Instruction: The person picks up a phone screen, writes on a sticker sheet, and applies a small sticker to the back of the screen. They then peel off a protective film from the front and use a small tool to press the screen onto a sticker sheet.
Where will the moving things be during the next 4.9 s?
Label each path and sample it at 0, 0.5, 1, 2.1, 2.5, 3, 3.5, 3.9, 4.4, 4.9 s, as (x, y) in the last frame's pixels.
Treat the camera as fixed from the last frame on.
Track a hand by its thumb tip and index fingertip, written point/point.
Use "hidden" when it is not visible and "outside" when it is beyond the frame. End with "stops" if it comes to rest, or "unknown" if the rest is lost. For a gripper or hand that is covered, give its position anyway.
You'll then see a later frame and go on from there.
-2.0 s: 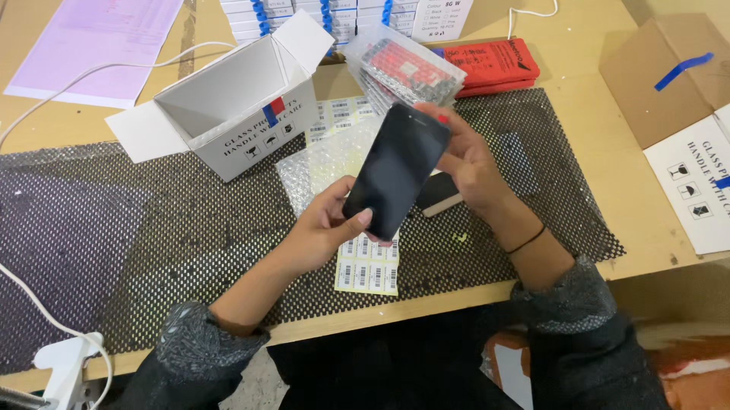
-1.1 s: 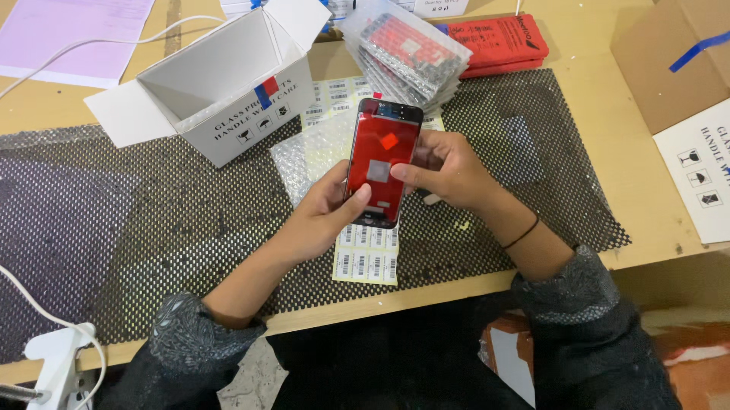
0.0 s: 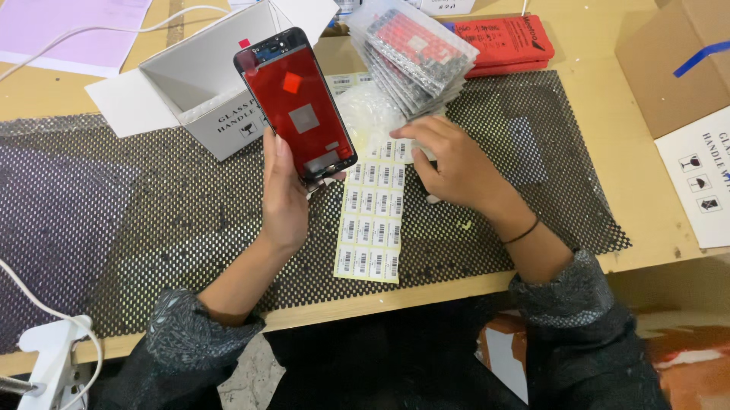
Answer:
phone screen with red backing film: (295, 107) (312, 111) (333, 121) (320, 117) (320, 121) (335, 134) (343, 178) (313, 194) stops
narrow barcode sticker sheet: (372, 213) (372, 213) (372, 217) (376, 223) (376, 226) (375, 233) (374, 238) (376, 228) stops
left hand: (275, 144)/(299, 108) (322, 152)/(313, 120) (345, 166)/(336, 134) (333, 158)/(325, 129) (330, 153)/(324, 130) (344, 159)/(340, 142) (363, 166)/(361, 189) (323, 187)/(317, 144) (309, 178)/(293, 164) (308, 175)/(291, 162)
right hand: (414, 151)/(395, 139) (401, 164)/(394, 153) (385, 191)/(382, 169) (420, 135)/(415, 124) (383, 191)/(376, 176) (380, 186)/(376, 167) (384, 183)/(383, 174) (401, 168)/(403, 158) (452, 150)/(453, 137) (420, 157)/(421, 136)

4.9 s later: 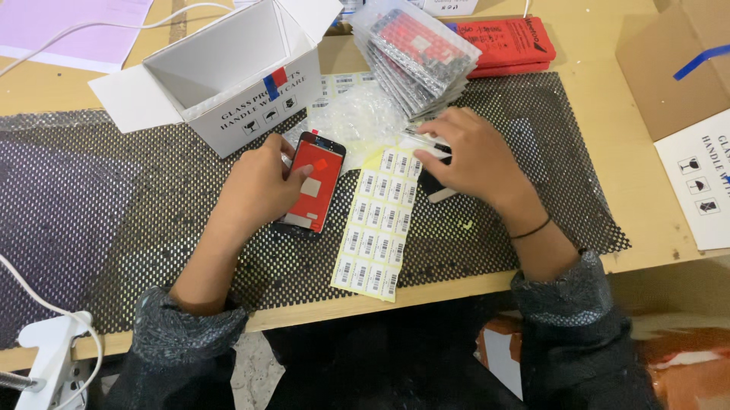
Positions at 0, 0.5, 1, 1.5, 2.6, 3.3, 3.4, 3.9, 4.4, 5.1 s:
phone screen with red backing film: (311, 184) (313, 186) (309, 158) stops
narrow barcode sticker sheet: (378, 223) (375, 226) (375, 222) (376, 227) (381, 239) (382, 239) (381, 240) (382, 239) (383, 239) (381, 231)
pen: (433, 143) (447, 150) (436, 141) (439, 172) (424, 158) (426, 158) (426, 157) (425, 158) (437, 154) (445, 149)
left hand: (308, 172)/(291, 159) (308, 169)/(290, 161) (344, 191)/(348, 167) (359, 217)/(361, 190) (367, 231)/(370, 199) (367, 232)/(369, 201) (367, 232)/(370, 200) (366, 232)/(369, 200) (367, 231)/(368, 201) (361, 219)/(361, 178)
right hand: (419, 155)/(420, 134) (376, 189)/(368, 171) (459, 147)/(456, 140) (386, 181)/(390, 173) (377, 171)/(391, 173) (380, 169)/(394, 172) (381, 168)/(394, 173) (379, 168)/(393, 172) (385, 156)/(399, 168) (409, 162)/(414, 151)

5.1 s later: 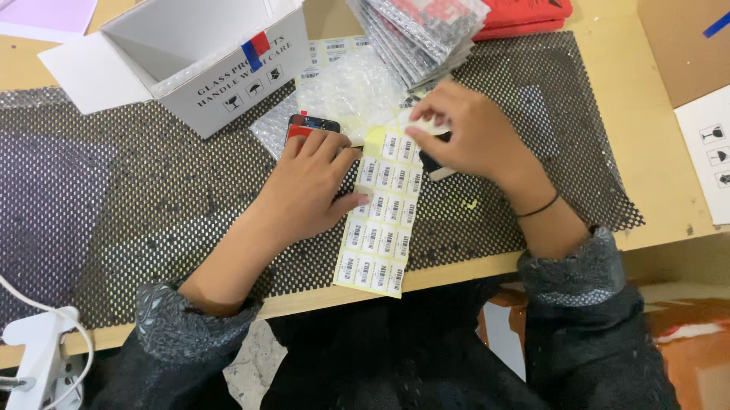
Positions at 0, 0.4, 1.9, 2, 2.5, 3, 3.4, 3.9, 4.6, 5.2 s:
phone screen with red backing film: (310, 129) (310, 129) (310, 129) (310, 129) (324, 171) (306, 173) (315, 178) (396, 169) (391, 171) (386, 169)
narrow barcode sticker sheet: (380, 213) (376, 222) (376, 222) (376, 223) (406, 249) (408, 250) stops
small white barcode sticker: hidden hidden hidden hidden hidden (359, 154) hidden hidden (412, 81) (390, 124)
left hand: (359, 200)/(357, 156) (360, 209)/(354, 150) (363, 206)/(362, 135) (363, 207)/(362, 134) (362, 176)/(345, 113) (326, 163)/(273, 137) (338, 166)/(303, 136) (382, 192)/(381, 137) (382, 189)/(384, 140) (375, 183)/(356, 112)
right hand: (410, 136)/(415, 124) (368, 184)/(365, 154) (370, 177)/(372, 165) (373, 177)/(374, 170) (405, 196)/(406, 190) (386, 196)/(370, 159) (386, 170)/(385, 89) (396, 135)/(429, 56) (397, 129)/(412, 95) (391, 145)/(399, 148)

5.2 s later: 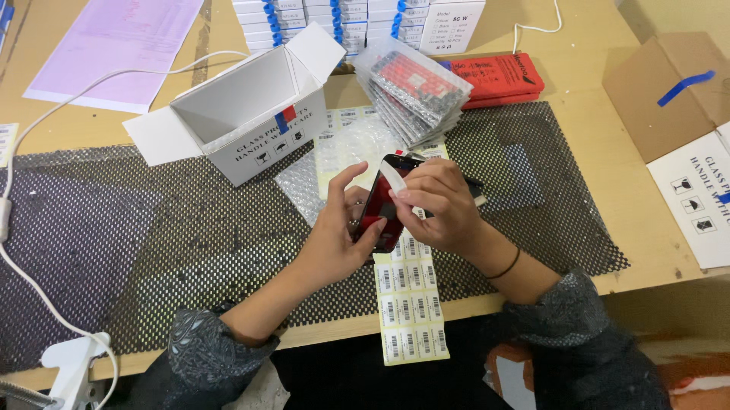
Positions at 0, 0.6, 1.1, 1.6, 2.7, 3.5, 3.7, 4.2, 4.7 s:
phone screen with red backing film: (386, 205) (383, 191) (380, 186) (372, 178) (386, 187) (394, 193) (401, 200) (402, 204) (376, 201)
small white barcode sticker: (392, 177) (379, 205) (374, 240) (408, 179) (384, 189) (394, 194) (402, 200) (391, 201) (379, 202)
left hand: (381, 225)/(366, 167) (374, 218)/(362, 166) (375, 212)/(372, 171) (367, 204)/(373, 192) (372, 213)/(387, 211) (386, 220)/(394, 215) (388, 224)/(404, 219) (388, 225)/(403, 210) (369, 195)/(368, 166)
right hand: (394, 193)/(399, 195) (382, 217)/(384, 222) (377, 248)/(383, 255) (404, 215)/(422, 199) (386, 186)/(400, 185) (397, 196)/(403, 158) (390, 205)/(392, 181) (389, 201)/(391, 191) (385, 202)/(377, 173)

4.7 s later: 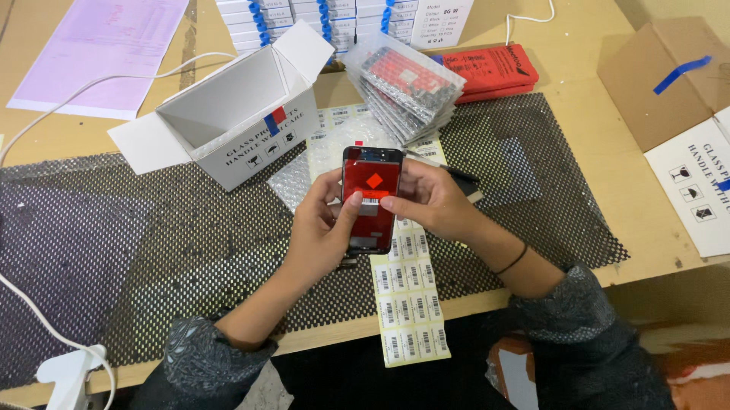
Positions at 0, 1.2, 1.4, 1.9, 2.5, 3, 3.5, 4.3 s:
phone screen with red backing film: (368, 200) (345, 177) (348, 173) (368, 170) (372, 175) (372, 173) (374, 178) (376, 183)
small white barcode sticker: (371, 202) (347, 178) (348, 174) (370, 176) (374, 177) (376, 176) (379, 181) (378, 185)
left hand: (359, 195)/(357, 166) (323, 173)/(333, 157) (325, 174)/(331, 153) (384, 227)/(340, 144) (369, 213)/(347, 151) (369, 215)/(348, 150) (375, 217)/(352, 150) (372, 222)/(355, 155)
right hand: (376, 202)/(368, 172) (377, 221)/(360, 176) (375, 241)/(363, 170) (382, 224)/(372, 176) (379, 225)/(371, 195) (383, 211)/(377, 193) (381, 222)/(371, 193) (376, 217)/(378, 204)

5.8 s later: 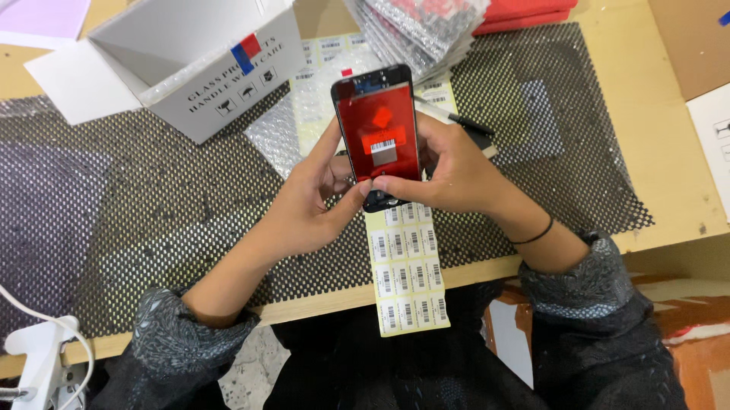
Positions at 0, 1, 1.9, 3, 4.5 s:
phone screen with red backing film: (380, 138) (383, 151) (452, 74) (404, 92) hidden
bubble wrap pouch: (297, 123) (297, 123) (322, 133) (343, 158) outside
small white barcode sticker: (383, 146) (385, 152) (454, 72) hidden hidden
left hand: (372, 185)/(352, 100) (387, 206)/(352, 100) (350, 167)/(308, 115) (379, 182)/(338, 89) (184, 55)/(180, 7)
right hand: (376, 185)/(373, 140) (375, 196)/(419, 61) (420, 98)/(530, 10) (418, 101)/(471, 35) (430, 83)/(417, 62)

